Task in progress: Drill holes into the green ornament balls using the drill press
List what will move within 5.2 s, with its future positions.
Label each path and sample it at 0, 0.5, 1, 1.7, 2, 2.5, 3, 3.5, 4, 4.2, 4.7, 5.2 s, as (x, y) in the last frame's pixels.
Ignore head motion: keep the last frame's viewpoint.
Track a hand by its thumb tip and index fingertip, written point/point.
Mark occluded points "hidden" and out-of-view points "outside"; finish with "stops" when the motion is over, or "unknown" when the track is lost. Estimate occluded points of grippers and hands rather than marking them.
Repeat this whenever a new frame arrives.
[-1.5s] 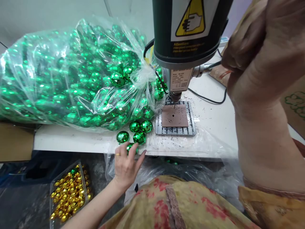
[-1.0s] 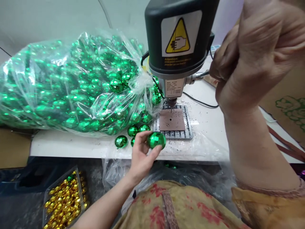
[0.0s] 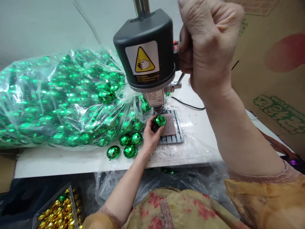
green faceted ornament ball: (160, 121) (161, 122) (160, 122) (159, 122) (159, 123) (167, 181) hidden hidden hidden hidden hidden hidden
green faceted ornament ball: (130, 151) (130, 151) (130, 151) (130, 151) (130, 151) (130, 151) (130, 151) (129, 153) (140, 153) (154, 134) (158, 120) (161, 122)
drill press feed lever: (182, 76) (180, 79) (178, 88) (179, 91) (179, 92) (175, 88) (172, 90) (173, 89) (173, 89) (175, 88) (180, 85) (180, 83)
left hand: (164, 125)/(157, 115) (167, 126)/(159, 117) (168, 126)/(159, 117) (167, 126)/(159, 118) (167, 126)/(159, 118) (177, 189)/(173, 172) (164, 191)/(162, 192) (138, 159)/(135, 160) (143, 153)/(139, 145) (152, 136)/(147, 128) (162, 124)/(153, 115) (167, 127)/(159, 117)

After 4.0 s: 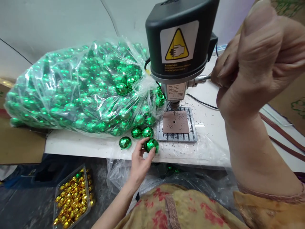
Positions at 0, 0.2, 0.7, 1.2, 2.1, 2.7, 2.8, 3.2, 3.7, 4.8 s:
green faceted ornament ball: (152, 146) (168, 129) (173, 115) (177, 117) (175, 118) (175, 118) (176, 118) (173, 123) (174, 170) hidden
green faceted ornament ball: (148, 132) (148, 132) (148, 132) (148, 132) (148, 132) (148, 132) (148, 132) (148, 132) (148, 132) (163, 120)
drill press feed lever: (207, 78) (210, 76) (220, 71) (223, 68) (209, 80) (207, 85) (208, 85) (212, 71) (211, 74) (219, 71)
left hand: (154, 146)/(150, 138) (165, 130)/(160, 123) (175, 120)/(166, 110) (180, 123)/(172, 112) (180, 123)/(172, 112) (180, 123)/(172, 113) (180, 123)/(172, 113) (179, 129)/(171, 118) (163, 159)/(161, 151) (166, 121)/(159, 115)

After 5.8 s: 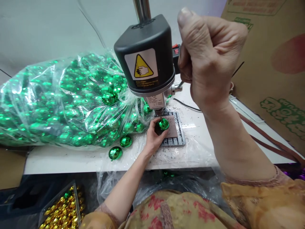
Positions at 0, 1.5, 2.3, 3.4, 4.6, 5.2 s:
green faceted ornament ball: (163, 125) (162, 124) (160, 136) hidden hidden hidden
green faceted ornament ball: (126, 141) (126, 141) (126, 141) (148, 134) (163, 124) (163, 124)
drill press feed lever: (182, 83) (180, 94) (176, 92) (175, 92) (181, 89) (181, 94)
left hand: (168, 128)/(161, 119) (168, 128)/(160, 119) (167, 140)/(158, 131) (147, 136)/(144, 127) (166, 128)/(160, 119) (166, 127)/(160, 120)

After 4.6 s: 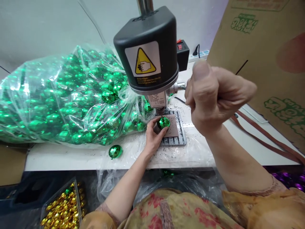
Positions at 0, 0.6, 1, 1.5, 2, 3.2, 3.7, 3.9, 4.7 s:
green faceted ornament ball: (163, 123) (164, 123) (164, 122) (162, 132) (169, 177) hidden hidden hidden hidden
green faceted ornament ball: (115, 151) (115, 151) (115, 151) (115, 151) (115, 151) (161, 122) (165, 118) (167, 122) (164, 124)
drill press feed lever: (185, 87) (184, 92) (184, 94) (182, 89) (179, 93) (186, 85) (186, 83) (185, 84) (185, 90)
left hand: (167, 127)/(161, 118) (167, 127)/(161, 119) (167, 127)/(161, 119) (166, 136)/(159, 129) (144, 170)/(142, 164) (160, 123)/(152, 118) (164, 124)/(158, 114) (167, 128)/(160, 118) (168, 127)/(160, 119)
right hand: (196, 63)/(192, 104) (192, 96)/(192, 121) (186, 107)/(194, 125) unknown

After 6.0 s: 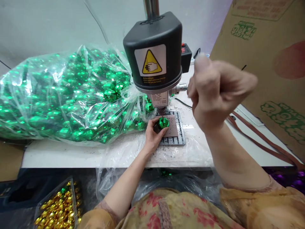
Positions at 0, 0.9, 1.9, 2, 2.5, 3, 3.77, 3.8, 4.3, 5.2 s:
green faceted ornament ball: hidden (146, 106) (157, 125) (158, 123) (161, 120) (164, 123) (164, 123) (164, 123) (164, 123) (163, 173)
drill press feed lever: (186, 88) (184, 87) (187, 87) (188, 86) (189, 85) (189, 86) (186, 92) (186, 92) (185, 94) (184, 89)
left hand: (167, 126)/(159, 119) (151, 111)/(155, 109) (162, 128)/(154, 120) (162, 126)/(154, 119) (163, 122)/(158, 115) (168, 127)/(162, 117) (168, 127)/(162, 117) (168, 127)/(162, 117) (168, 127)/(162, 117) (159, 159)/(163, 150)
right hand: (199, 63)/(194, 101) (198, 40)/(196, 89) (204, 43)/(196, 90) (205, 39)/(196, 89) (205, 43)/(186, 83) (201, 54)/(194, 96) (191, 95)/(193, 118) (191, 96)/(194, 118) (187, 111)/(195, 124) (198, 44)/(194, 94)

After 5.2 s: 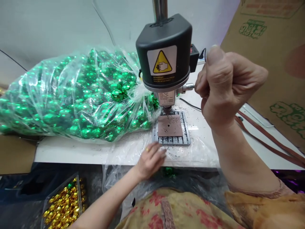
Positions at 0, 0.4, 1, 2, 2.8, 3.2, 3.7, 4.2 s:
green faceted ornament ball: hidden (154, 102) (149, 105) (166, 120) (169, 123) stops
left hand: (164, 157)/(168, 149) (154, 104)/(155, 97) (152, 110)/(147, 99) (168, 123)/(162, 114) (173, 128)/(167, 117) stops
right hand: (210, 44)/(202, 92) (206, 49)/(201, 93) (208, 53)/(201, 93) (209, 50)/(205, 93) (205, 71)/(202, 105) (203, 86)/(200, 113) (197, 100)/(203, 119) (204, 67)/(199, 102)

